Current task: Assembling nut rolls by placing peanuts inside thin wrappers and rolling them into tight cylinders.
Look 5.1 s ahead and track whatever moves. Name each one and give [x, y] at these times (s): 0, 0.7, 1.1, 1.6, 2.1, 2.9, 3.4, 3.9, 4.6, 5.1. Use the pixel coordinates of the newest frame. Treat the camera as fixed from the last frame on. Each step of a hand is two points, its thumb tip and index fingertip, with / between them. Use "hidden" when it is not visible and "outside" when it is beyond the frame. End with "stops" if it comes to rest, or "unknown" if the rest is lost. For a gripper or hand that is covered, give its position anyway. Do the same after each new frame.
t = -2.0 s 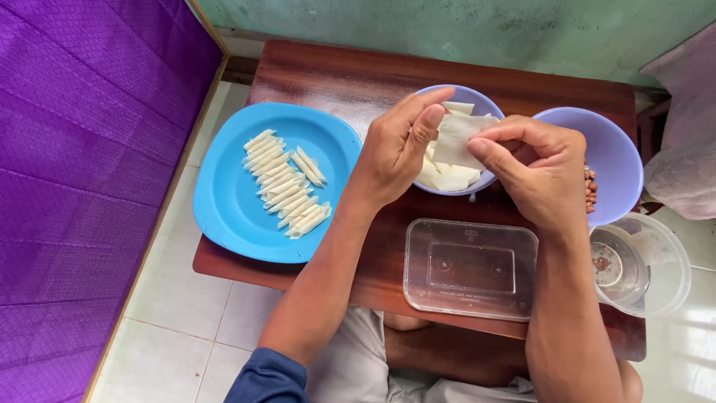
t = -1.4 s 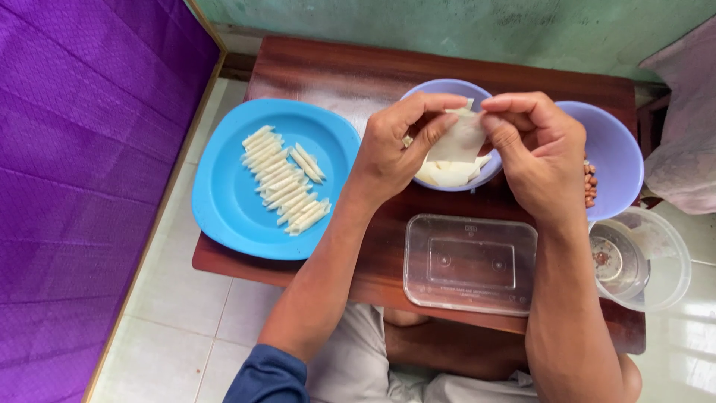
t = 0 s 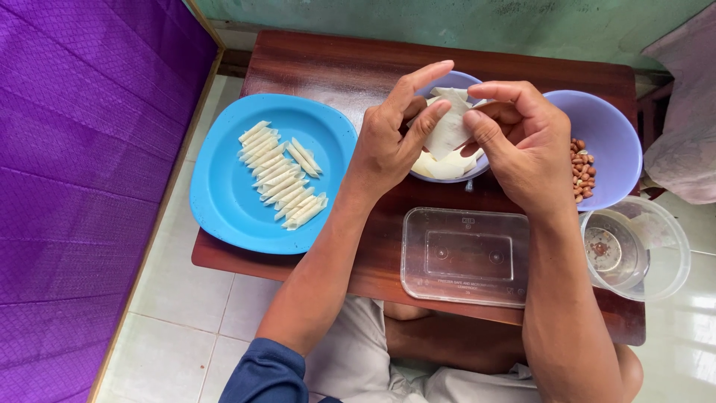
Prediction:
thin white square wrapper: [449, 124] [452, 119] [453, 132] [453, 115] [453, 112] [456, 109] [463, 115] [458, 127] [464, 123] [456, 135]
left hand: [449, 110]/[445, 64] [449, 114]/[447, 66] [457, 124]/[446, 65] [452, 122]/[435, 57] [457, 128]/[439, 58] [460, 137]/[444, 61] [451, 124]/[439, 63] [454, 127]/[445, 70] [452, 131]/[453, 73] [463, 136]/[455, 76]
right hand: [467, 121]/[472, 94] [470, 118]/[473, 89] [466, 124]/[478, 85] [472, 120]/[481, 85] [468, 121]/[479, 86] [468, 119]/[488, 73] [470, 121]/[486, 75] [466, 120]/[477, 83] [489, 103]/[490, 72] [468, 121]/[470, 118]

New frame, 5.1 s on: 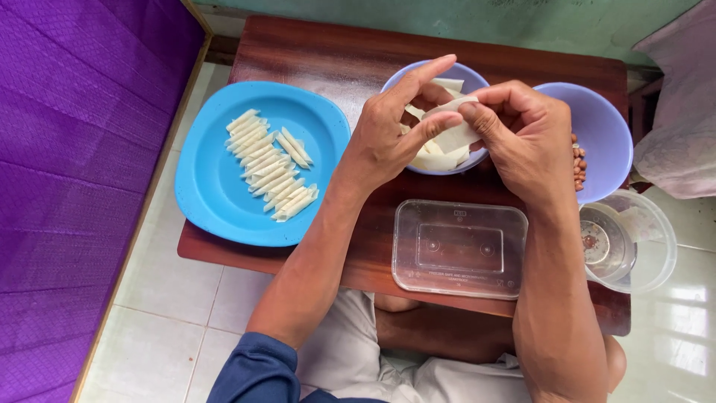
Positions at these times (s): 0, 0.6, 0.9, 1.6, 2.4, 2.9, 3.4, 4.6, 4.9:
thin white square wrapper: [453, 124] [451, 115] [456, 115] [457, 114] [452, 115] [451, 117] [440, 117] [463, 122] [489, 190]
left hand: [460, 125]/[453, 62] [458, 124]/[459, 106] [458, 121]/[438, 125] [447, 107]/[442, 108] [442, 100]/[441, 104] [448, 102]/[446, 112] [428, 84]/[441, 96] [484, 160]/[484, 100] [473, 217]/[502, 171]
right hand: [465, 110]/[467, 107] [463, 109]/[472, 109] [472, 102]/[475, 100] [476, 98]/[481, 97] [466, 107]/[470, 102] [469, 99]/[468, 102] [461, 108]/[460, 109] [503, 102]/[501, 85] [519, 209]/[529, 182]

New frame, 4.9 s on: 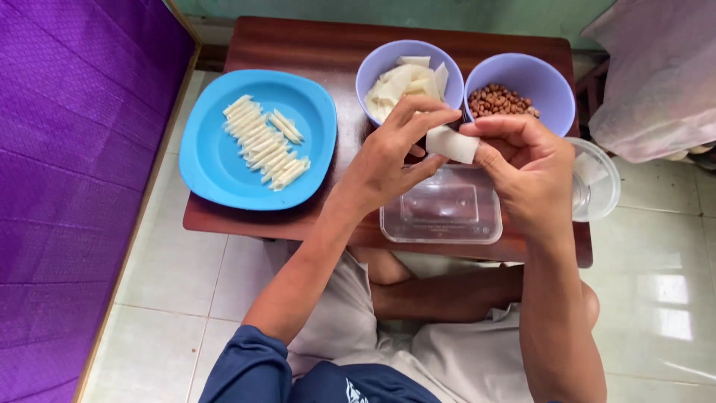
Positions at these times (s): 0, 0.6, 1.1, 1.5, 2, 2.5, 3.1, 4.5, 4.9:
thin white square wrapper: [452, 144] [443, 199] [443, 199] [443, 201] [441, 207] stops
left hand: [438, 165]/[456, 116] [431, 196]/[433, 180] [431, 193]/[429, 181] [435, 195]/[431, 184] [475, 132]/[489, 116] [482, 128]/[484, 117] [464, 112]/[485, 113] [469, 111]/[485, 108] [468, 113]/[485, 107]
right hand: [475, 151]/[480, 126] [460, 196]/[462, 187] [445, 203]/[451, 202] [449, 203]/[448, 201] [538, 154]/[528, 130] [500, 121]/[499, 111] [499, 131]/[504, 90] [538, 104]/[519, 96] [535, 101]/[521, 93]

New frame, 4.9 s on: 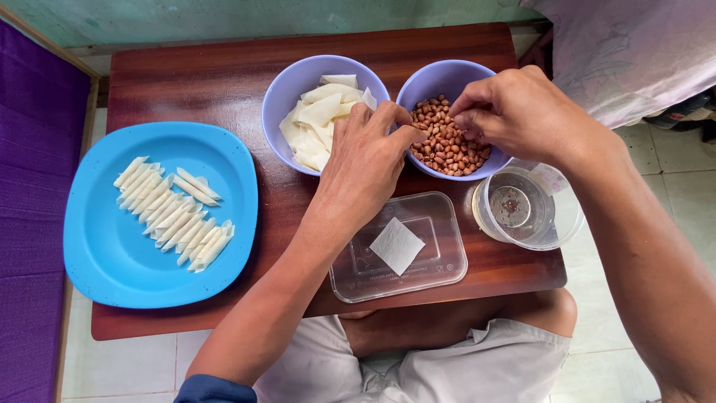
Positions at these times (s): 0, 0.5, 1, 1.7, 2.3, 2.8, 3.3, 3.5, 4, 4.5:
thin white square wrapper: [397, 245] [397, 245] [397, 245] [400, 231] stops
left hand: [401, 147]/[418, 138] [399, 147]/[416, 139] [409, 192]/[425, 178] [390, 260]/[387, 256] [389, 260]/[386, 255] [390, 261]/[386, 259] [390, 259]/[388, 256] [391, 258]/[389, 256] [392, 257]/[390, 255] [377, 247]/[383, 235]
right hand: [475, 121]/[458, 112] [461, 119]/[454, 126] [455, 215]/[452, 212] [398, 252]/[398, 247] [399, 257]/[397, 246] [401, 260]/[398, 253] [401, 257]/[400, 254] [400, 256]/[400, 253] [402, 258]/[401, 255] [402, 259]/[396, 248]

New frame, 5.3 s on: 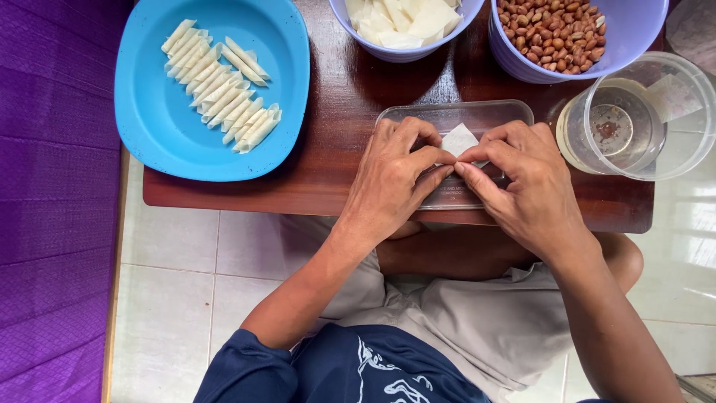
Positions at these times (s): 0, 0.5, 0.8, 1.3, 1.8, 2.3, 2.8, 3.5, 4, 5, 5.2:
thin white square wrapper: [459, 144] [458, 144] [459, 142] [457, 142] [458, 141] [450, 141] [443, 137] [478, 155] [461, 160] [433, 197] [450, 170]
left hand: [446, 169]/[449, 162] [450, 165]/[448, 158] [446, 168]/[454, 146] [447, 162]/[447, 150] [445, 154]/[444, 142] [439, 152]/[440, 134] [425, 143]/[426, 123] [479, 173]/[476, 150] [472, 175]/[469, 157] [433, 186]/[439, 178] [430, 177]/[433, 154]
right hand: [464, 172]/[465, 162] [467, 172]/[463, 160] [467, 171]/[461, 152] [466, 161]/[459, 151] [462, 152]/[457, 146] [457, 152]/[451, 142] [450, 145]/[447, 128] [488, 158]/[462, 163] [486, 170]/[457, 154] [438, 198]/[434, 183] [454, 178]/[449, 169]

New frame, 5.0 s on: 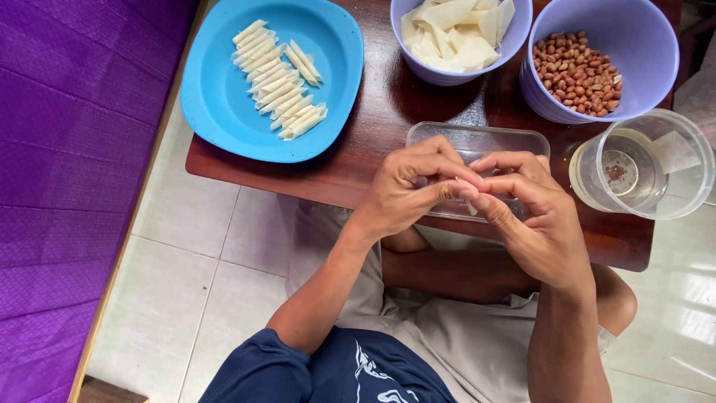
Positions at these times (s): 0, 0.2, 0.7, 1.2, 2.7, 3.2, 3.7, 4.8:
thin white square wrapper: [469, 199] [486, 178] [395, 103] [278, 34] [290, 48] stops
left hand: [469, 190]/[477, 183] [468, 182]/[472, 164] [370, 155]/[378, 153] [240, 31]/[241, 22] outside outside outside outside
right hand: [470, 204]/[467, 190] [487, 187]/[483, 180] [406, 114]/[401, 110] [299, 37]/[315, 43] outside [467, 34]/outside outside [450, 62]/[438, 17]

